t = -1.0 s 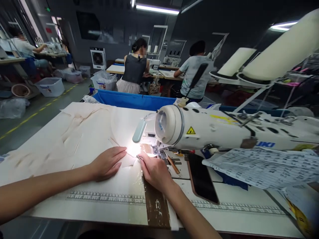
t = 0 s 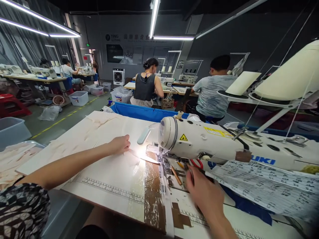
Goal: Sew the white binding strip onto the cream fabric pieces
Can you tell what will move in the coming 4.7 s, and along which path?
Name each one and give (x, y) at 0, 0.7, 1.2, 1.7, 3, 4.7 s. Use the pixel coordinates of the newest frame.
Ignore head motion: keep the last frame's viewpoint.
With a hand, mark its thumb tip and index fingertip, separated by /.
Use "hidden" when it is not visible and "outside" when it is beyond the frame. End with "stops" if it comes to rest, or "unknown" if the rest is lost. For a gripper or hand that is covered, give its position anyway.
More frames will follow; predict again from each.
cream fabric piece: (125, 141) (132, 142) (133, 144) (131, 145) (133, 147) (133, 148)
white binding strip: (149, 159) hidden hidden hidden hidden (146, 152)
right hand: (189, 171)/(185, 168) (141, 148)/(142, 150) (142, 150)/(143, 157) (139, 152)/(142, 155) (139, 156)/(138, 157) (143, 157)/(140, 159)

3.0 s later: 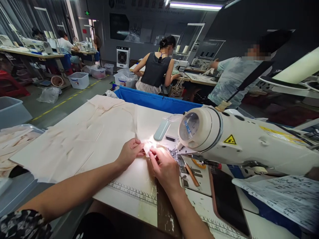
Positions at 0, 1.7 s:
left hand: (146, 143)/(142, 146) (140, 141)/(140, 138)
right hand: (152, 152)/(149, 153) (158, 155)/(154, 157)

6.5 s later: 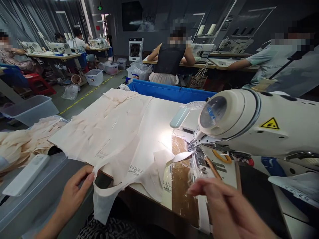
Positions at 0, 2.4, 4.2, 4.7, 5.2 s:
cream fabric piece: (127, 174) (129, 163) (129, 163) (134, 167) (142, 150)
scissors with red and yellow handles: (230, 157) (152, 143) hidden hidden (219, 152)
left hand: (94, 172)/(96, 172) (123, 107)/(120, 115) (89, 136)/(91, 141) (104, 168)/(111, 176) (131, 125)/(128, 131)
right hand: (206, 184)/(198, 183) (155, 143)/(160, 144) unknown

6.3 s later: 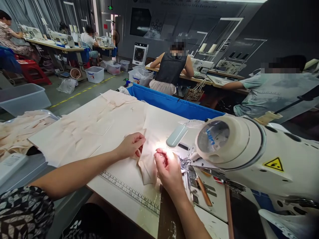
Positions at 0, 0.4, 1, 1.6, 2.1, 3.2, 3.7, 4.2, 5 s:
cream fabric piece: (149, 159) (149, 158) (148, 155) (149, 150) (152, 150) (79, 68) hidden hidden (156, 154)
white binding strip: (175, 173) (175, 173) hidden hidden hidden (168, 155) (169, 155) (170, 155) hidden
left hand: (147, 140)/(144, 144) (152, 145)/(144, 149) (153, 152)/(144, 156) (147, 141)/(144, 145) (150, 142)/(144, 147) (58, 58)/(61, 42) unknown
right hand: (155, 153)/(154, 151) (150, 154)/(160, 166) (152, 155)/(151, 162) (158, 154)/(155, 158) (160, 154)/(159, 160) (168, 158)/(161, 156) unknown

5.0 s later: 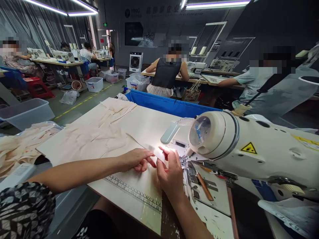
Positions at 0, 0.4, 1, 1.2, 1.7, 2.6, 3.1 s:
left hand: (155, 150)/(154, 161) (151, 141)/(147, 144) (150, 145)/(145, 146) (148, 142)/(144, 144) (150, 144)/(145, 146) (153, 151)/(147, 151) (153, 155)/(148, 155)
right hand: (161, 158)/(159, 149) (153, 155)/(154, 148) (161, 151)/(160, 160) (157, 152)/(153, 156) (157, 154)/(154, 159) (159, 153)/(158, 161) (161, 152)/(159, 160)

